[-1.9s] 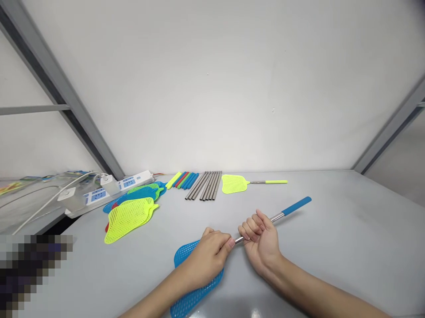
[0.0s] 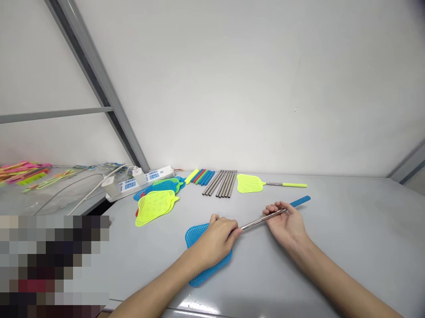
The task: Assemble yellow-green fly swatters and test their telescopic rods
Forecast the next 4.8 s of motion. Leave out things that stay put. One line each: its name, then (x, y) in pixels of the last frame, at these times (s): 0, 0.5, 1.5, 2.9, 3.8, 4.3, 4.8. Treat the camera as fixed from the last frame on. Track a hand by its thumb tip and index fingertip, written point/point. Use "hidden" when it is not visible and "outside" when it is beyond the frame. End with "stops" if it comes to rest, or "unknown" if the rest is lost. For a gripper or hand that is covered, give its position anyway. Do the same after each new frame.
blue fly swatter with telescopic metal rod: (242, 229) (232, 222) (228, 208) (215, 210) (212, 214) (217, 217) (222, 216)
left hand: (241, 229)/(237, 240) (227, 223)/(234, 228) (218, 207)/(232, 203) (210, 203)/(220, 209) (205, 206)/(215, 212) (211, 207)/(222, 215) (216, 207)/(227, 213)
right hand: (279, 203)/(283, 206) (284, 206)/(289, 210) (287, 207)/(293, 212) (274, 209)/(281, 217) (270, 210)/(275, 223) (266, 211)/(273, 223) (267, 205)/(273, 215)

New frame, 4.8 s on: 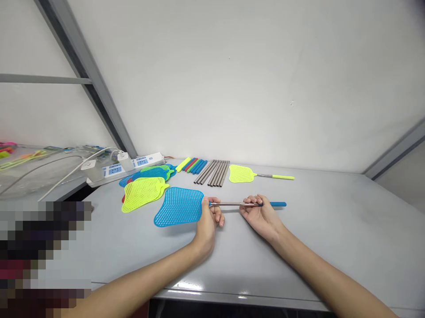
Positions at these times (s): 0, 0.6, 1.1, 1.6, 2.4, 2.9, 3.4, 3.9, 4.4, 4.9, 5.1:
blue fly swatter with telescopic metal rod: (212, 204) (205, 201) (207, 202) (208, 201) (206, 197) (210, 196) (214, 195) (221, 194) (235, 197) (229, 219) (229, 219)
left hand: (207, 195)/(218, 201) (200, 193)/(211, 197) (204, 193)/(213, 198) (204, 193)/(212, 198) (203, 190)/(206, 197) (204, 192)/(211, 194) (209, 192)/(215, 192) (208, 191)/(217, 193) (210, 178)/(232, 187) (230, 213)/(220, 220) (231, 214)/(218, 220)
right hand: (256, 195)/(262, 204) (268, 190)/(267, 191) (270, 192)/(272, 196) (270, 193)/(272, 196) (268, 195)/(273, 198) (274, 191)/(277, 195) (275, 191)/(281, 195) (283, 189)/(289, 195) (291, 186)/(299, 192) (281, 186)/(289, 193) (280, 188)/(288, 195)

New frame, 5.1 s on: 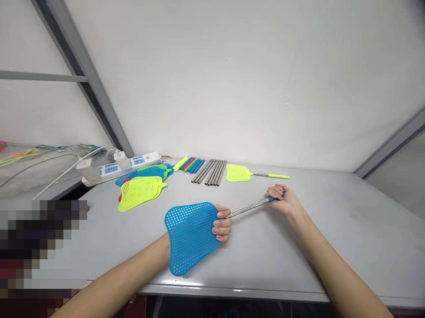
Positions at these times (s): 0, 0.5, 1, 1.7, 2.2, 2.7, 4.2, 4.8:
blue fly swatter with telescopic metal rod: (226, 217) (222, 215) (226, 222) (226, 223) (225, 227) (224, 228) (222, 231) (224, 228)
left hand: (228, 212)/(215, 217) (225, 209)/(213, 215) (229, 217)/(236, 218) (233, 218)/(225, 227) (234, 221)/(224, 232) stops
right hand: (276, 186)/(283, 193) (272, 189)/(280, 198) (277, 185)/(284, 193) (282, 189)/(284, 192) (284, 191)/(286, 198) (280, 191)/(281, 200) (273, 194)/(273, 204) (265, 191)/(271, 200)

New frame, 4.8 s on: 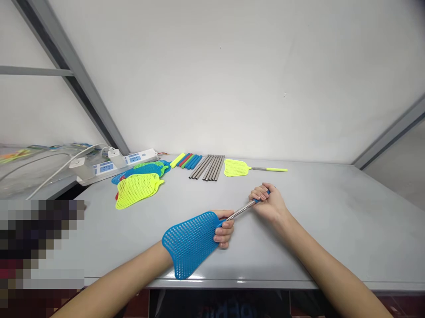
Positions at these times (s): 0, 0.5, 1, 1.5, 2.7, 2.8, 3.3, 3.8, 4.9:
right hand: (262, 184)/(268, 193) (271, 186)/(270, 185) (266, 184)/(267, 181) (268, 175)/(267, 175) (283, 179)/(284, 189) (284, 179)/(284, 189) (283, 177)/(282, 188) (271, 181)/(270, 179) (276, 184)/(280, 185)

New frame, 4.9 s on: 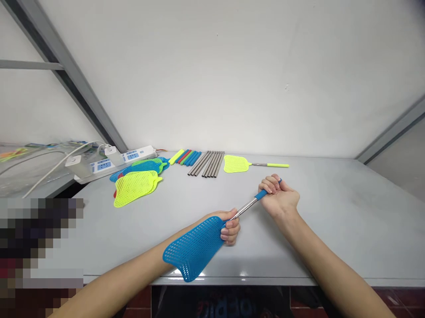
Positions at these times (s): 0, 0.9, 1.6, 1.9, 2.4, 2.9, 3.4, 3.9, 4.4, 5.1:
blue fly swatter with telescopic metal rod: (224, 223) (222, 223) (239, 187) (238, 192) (236, 195) (235, 193) (236, 187) (237, 189) (235, 190) (238, 188)
left hand: (237, 211)/(228, 227) (234, 210)/(227, 226) (205, 179)/(221, 182) (221, 193)/(223, 190) (219, 193)/(220, 191) (219, 191)/(220, 190) (217, 188)/(220, 185) (217, 187)/(220, 183) (213, 185)/(217, 184) (208, 180)/(216, 180)
right hand: (277, 181)/(281, 182) (271, 183)/(275, 183) (290, 179)/(295, 177) (290, 177)/(292, 179) (291, 179)/(289, 182) (287, 178)/(283, 179) (260, 174)/(258, 177) (249, 181)/(246, 185) (244, 186)/(243, 187) (247, 185)/(248, 185)

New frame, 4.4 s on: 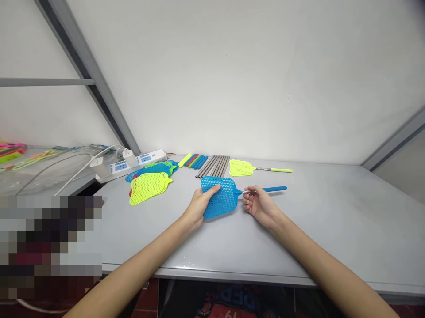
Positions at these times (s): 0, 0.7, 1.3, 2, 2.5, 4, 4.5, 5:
blue fly swatter with telescopic metal rod: (240, 192) (243, 190) (246, 189) (249, 186) (249, 185) (258, 167) stops
left hand: (220, 186)/(223, 186) (215, 182)/(223, 182) (220, 185)/(226, 187) (220, 187)/(223, 196) (222, 190)/(226, 193) (219, 191)/(222, 191) (221, 192)/(224, 193) (224, 195)/(228, 200)
right hand: (249, 188)/(248, 190) (251, 187)/(252, 188) (252, 187)/(254, 188) (255, 183)/(257, 184) (256, 183)/(257, 184) (265, 162)/(264, 163) unknown

